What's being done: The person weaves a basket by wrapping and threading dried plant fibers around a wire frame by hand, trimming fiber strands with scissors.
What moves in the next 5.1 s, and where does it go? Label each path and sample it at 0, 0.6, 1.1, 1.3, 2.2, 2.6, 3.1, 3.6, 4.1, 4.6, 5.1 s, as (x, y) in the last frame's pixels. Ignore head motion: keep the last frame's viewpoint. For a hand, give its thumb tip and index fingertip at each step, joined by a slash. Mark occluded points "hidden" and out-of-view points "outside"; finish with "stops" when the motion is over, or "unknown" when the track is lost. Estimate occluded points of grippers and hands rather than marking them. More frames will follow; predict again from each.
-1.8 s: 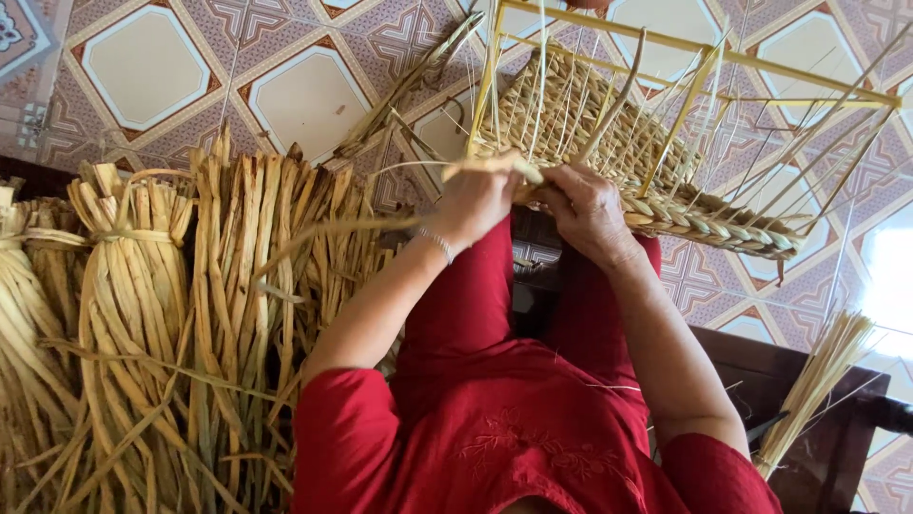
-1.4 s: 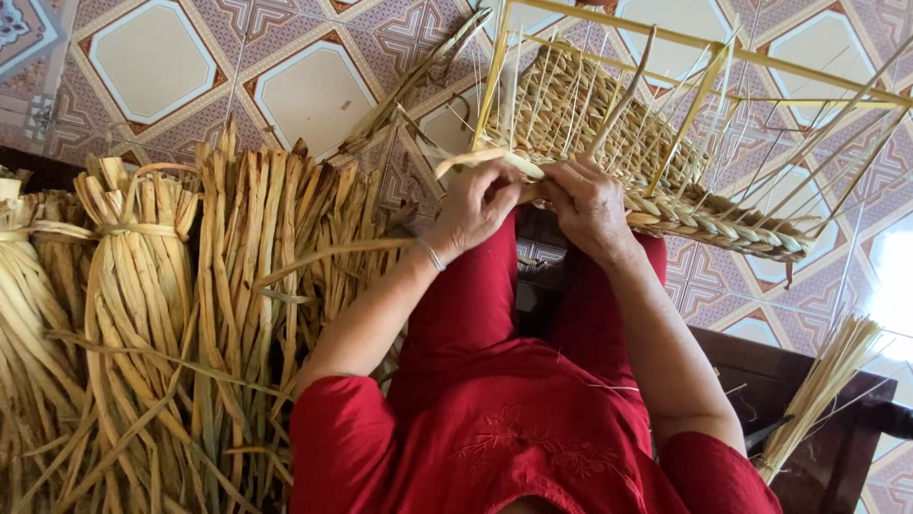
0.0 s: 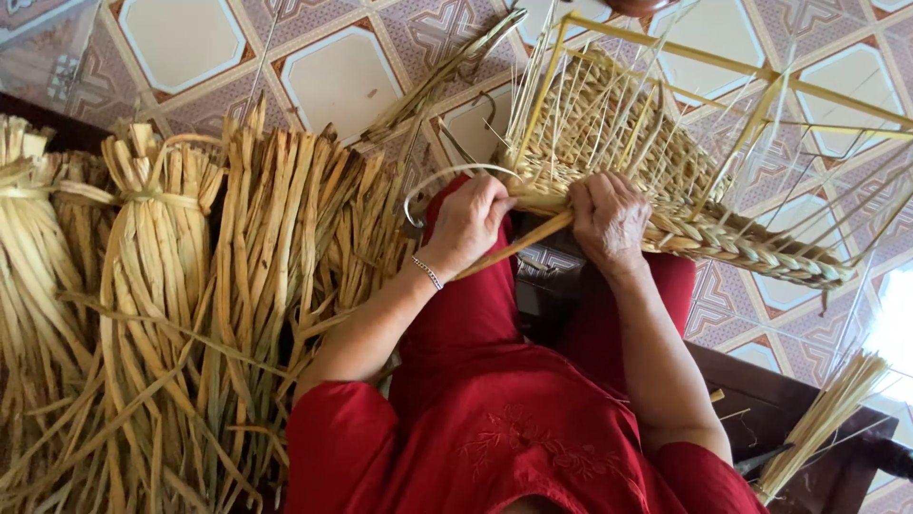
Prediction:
woven basket on yellow wire frame: (671, 157) (672, 161) (658, 161) (634, 163) (638, 161) (661, 163) (660, 161) (659, 157) (662, 155) (661, 154) (655, 137)
long tan fiber strand: hidden hidden hidden hidden hidden (358, 268) (379, 265) (374, 286) (365, 258) (382, 255) (414, 234)
left hand: (513, 199)/(496, 201) (537, 178)/(531, 162) (527, 182)/(514, 155) (428, 181)/(420, 174) (387, 168)/(390, 152) (512, 211)/(512, 185) (541, 215)/(530, 210) (535, 227)/(525, 253) (528, 206)/(524, 196) (559, 213)/(553, 206) (539, 218)/(557, 198)
right hand: (575, 182)/(582, 194) (564, 193)/(575, 203) (567, 191)/(569, 197) (565, 194)/(568, 200) (563, 205)/(567, 198) (570, 209)/(576, 206) (593, 217)/(607, 206) (560, 239)/(556, 234) (572, 209)/(584, 191) (565, 223)/(567, 219) (609, 237)/(617, 224)

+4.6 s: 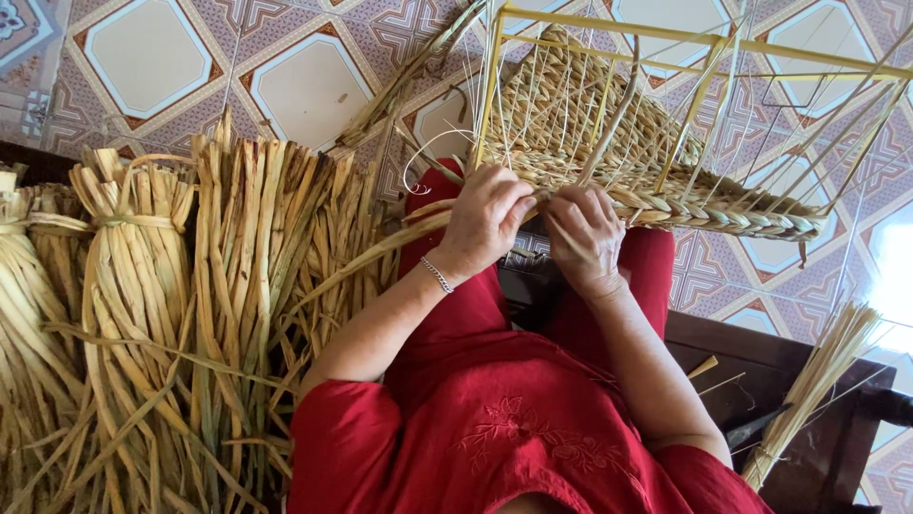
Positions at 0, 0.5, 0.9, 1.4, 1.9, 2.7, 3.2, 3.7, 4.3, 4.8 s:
woven basket on yellow wire frame: (635, 131) (628, 115) (641, 76) stops
black-handled scissors: (746, 430) (746, 430) (746, 430) (750, 355) (729, 380) (729, 375) (763, 393) (732, 344) (712, 341) (706, 322)
long tan fiber strand: (364, 257) (389, 233) (509, 206) (611, 233) (655, 239) (632, 254) (642, 258) (647, 274) (650, 277) (560, 261)
left hand: (535, 200)/(527, 193) (513, 206)/(529, 185) (505, 210)/(508, 202) (604, 236)/(618, 209) (651, 242)/(662, 230) (655, 240)/(666, 238) (659, 252)/(667, 242) (668, 263)/(672, 259) (673, 267)/(675, 263) (593, 201)/(592, 199)
right hand: (543, 209)/(544, 205) (587, 219)/(592, 204) (746, 317)/(750, 311) (708, 357)/(729, 367) (683, 391)/(712, 403) (715, 378)/(727, 380) (769, 391)/(746, 364) (696, 374)/(698, 307) (671, 349)/(685, 307) (663, 323)/(691, 318)

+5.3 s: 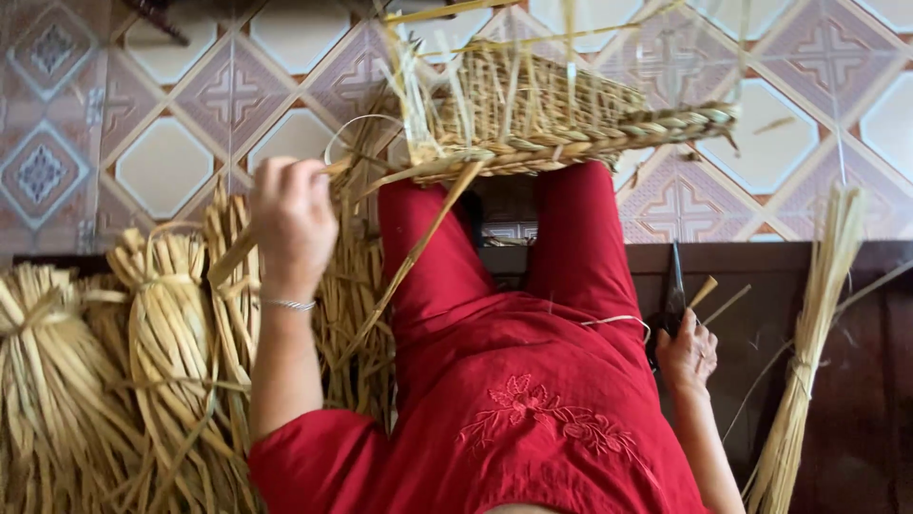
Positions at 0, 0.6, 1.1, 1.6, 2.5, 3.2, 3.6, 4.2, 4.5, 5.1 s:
woven basket on yellow wire frame: (549, 86) (545, 83) (521, 78) (533, 84) (538, 84) (536, 82) (533, 80) (546, 82) (535, 83) (543, 87)
black-handled scissors: (675, 303) (593, 238) stops
long tan fiber strand: (250, 240) (315, 233) (309, 219) (322, 222) (338, 243) (329, 228) (310, 249) (322, 243) (313, 239) (344, 209)
left hand: (330, 171)/(323, 165) (423, 172)/(416, 168) (437, 163)/(426, 154) (440, 178)/(435, 166) (439, 179)/(440, 174) (408, 191)/(430, 193) (387, 181)/(374, 159) (411, 215)/(397, 201) (404, 223)/(401, 217) (426, 173)/(414, 143)
right hand: (661, 331)/(690, 307) (491, 177)/(485, 148) (449, 164)/(442, 157) (458, 145)/(460, 140) (453, 157)/(446, 148) (440, 149)/(436, 141) (431, 154)/(433, 154) (448, 143)/(442, 141) (434, 154)/(424, 147) (443, 158)/(438, 150)

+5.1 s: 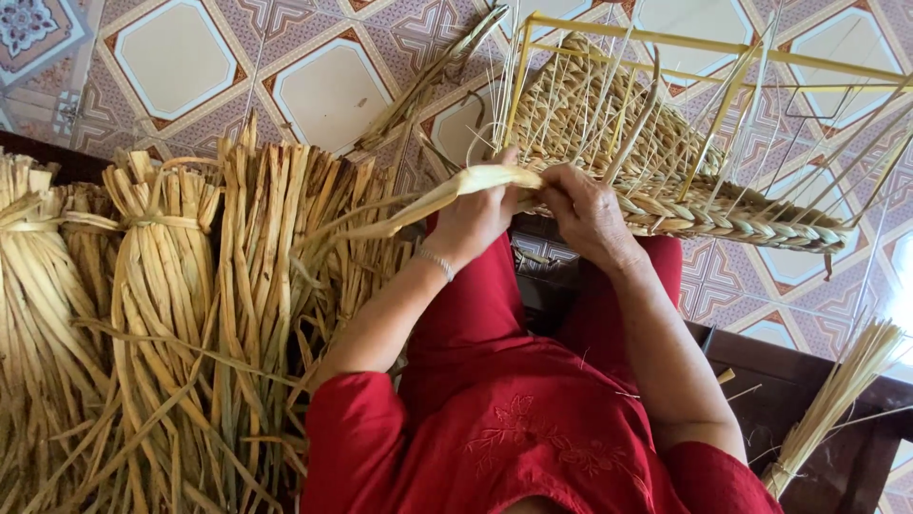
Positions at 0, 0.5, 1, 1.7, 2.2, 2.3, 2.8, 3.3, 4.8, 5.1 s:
long tan fiber strand: (421, 207) (421, 143) (376, 172) (389, 189) (339, 197) (475, 186) (403, 196) (384, 222) (437, 230) (440, 230)
long greenish fiber strand: hidden hidden (481, 228) (496, 222) (467, 171) (448, 121) (503, 71) (500, 49) (470, 112) (379, 159)
left hand: (514, 191)/(515, 158) (489, 209)/(506, 217) (478, 176)/(474, 131) (489, 243)/(472, 225) (456, 162)/(439, 152) (462, 160)/(456, 153) (276, 120)/(199, 123) (511, 157)/(523, 147) (454, 150)/(464, 157) (388, 159)/(401, 159)
right hand: (546, 189)/(545, 179) (534, 174)/(537, 167) (514, 177)/(523, 180) (527, 162)/(535, 172) (505, 188)/(506, 176) (516, 181)/(525, 172) (533, 165)/(551, 134) (517, 165)/(516, 161) (506, 156)/(523, 131) (520, 158)/(520, 145)

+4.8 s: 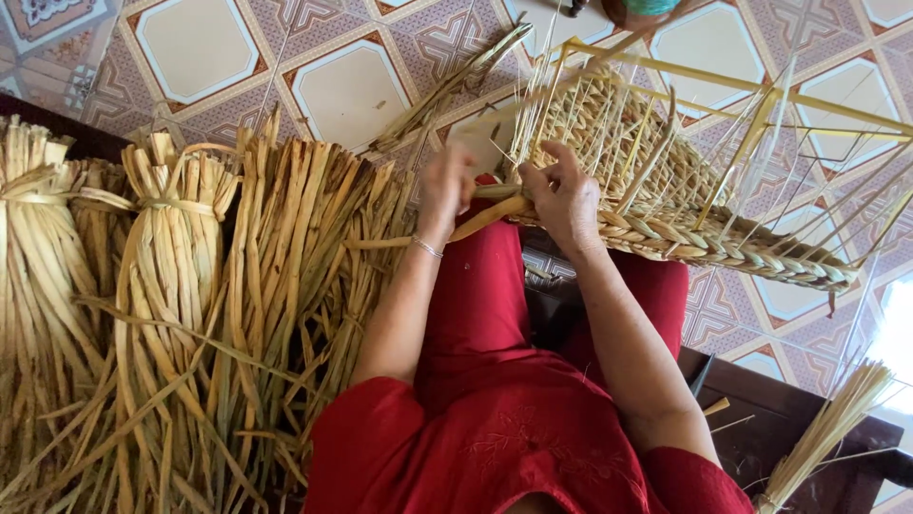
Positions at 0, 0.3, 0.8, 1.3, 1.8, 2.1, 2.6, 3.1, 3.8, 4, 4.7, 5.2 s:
long tan fiber strand: (449, 234) (452, 237) (433, 237) (389, 235) (392, 167) (425, 145) (487, 130) (571, 129) (709, 182) (761, 247) (792, 155) (725, 230)
long greenish fiber strand: (492, 121) (398, 159) (310, 185) (425, 208) (442, 179) (441, 179) (446, 189) (426, 148) (431, 133) (435, 131) (435, 130) (436, 119)
left hand: (474, 157)/(481, 165) (404, 160)/(417, 161) (387, 165)/(389, 135) (519, 259)/(508, 230) (507, 186)/(499, 165) (511, 174)/(500, 169) (523, 204)/(529, 185) (524, 180)/(529, 184) (526, 179)/(515, 180) (517, 188)/(508, 194) (547, 193)/(551, 171) (552, 175)/(549, 169)
right hand: (525, 168)/(544, 145) (539, 171)/(539, 158) (500, 202)/(503, 176) (513, 190)/(512, 175) (524, 182)/(525, 171) (551, 171)/(541, 166) (547, 160)/(543, 158) (549, 182)/(566, 170) (637, 212)/(624, 212) (711, 223)/(701, 217) (561, 188)/(580, 159) (554, 196)/(565, 170)

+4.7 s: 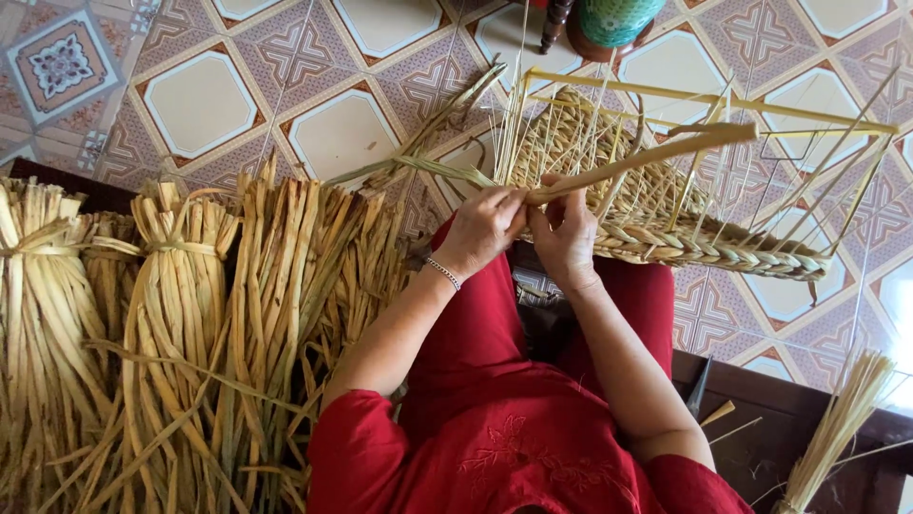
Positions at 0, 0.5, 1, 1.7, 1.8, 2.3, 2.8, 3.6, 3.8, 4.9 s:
long tan fiber strand: (671, 147) (628, 215) (616, 266) (642, 249) (606, 236) (665, 288) stops
long greenish fiber strand: (414, 161) (414, 151) (417, 151) (450, 209) (464, 181) (456, 165) (466, 141) (459, 194) (453, 183) (575, 168)
left hand: (522, 210)/(524, 189) (526, 193)/(522, 188) (512, 223)/(516, 208) (532, 195)/(527, 180) (525, 189)/(519, 188) (517, 187)/(510, 183) (526, 197)/(524, 192) (517, 211)/(513, 190) (513, 206)/(511, 192) (515, 215)/(511, 210)
right hand: (535, 204)/(549, 176) (527, 211)/(535, 187) (650, 279)/(633, 278) (661, 318)/(628, 321) (623, 265)/(613, 253) (544, 203)/(542, 184) (557, 192)/(559, 178) (537, 191)/(529, 180) (540, 193)/(538, 195) (562, 203)/(560, 166)

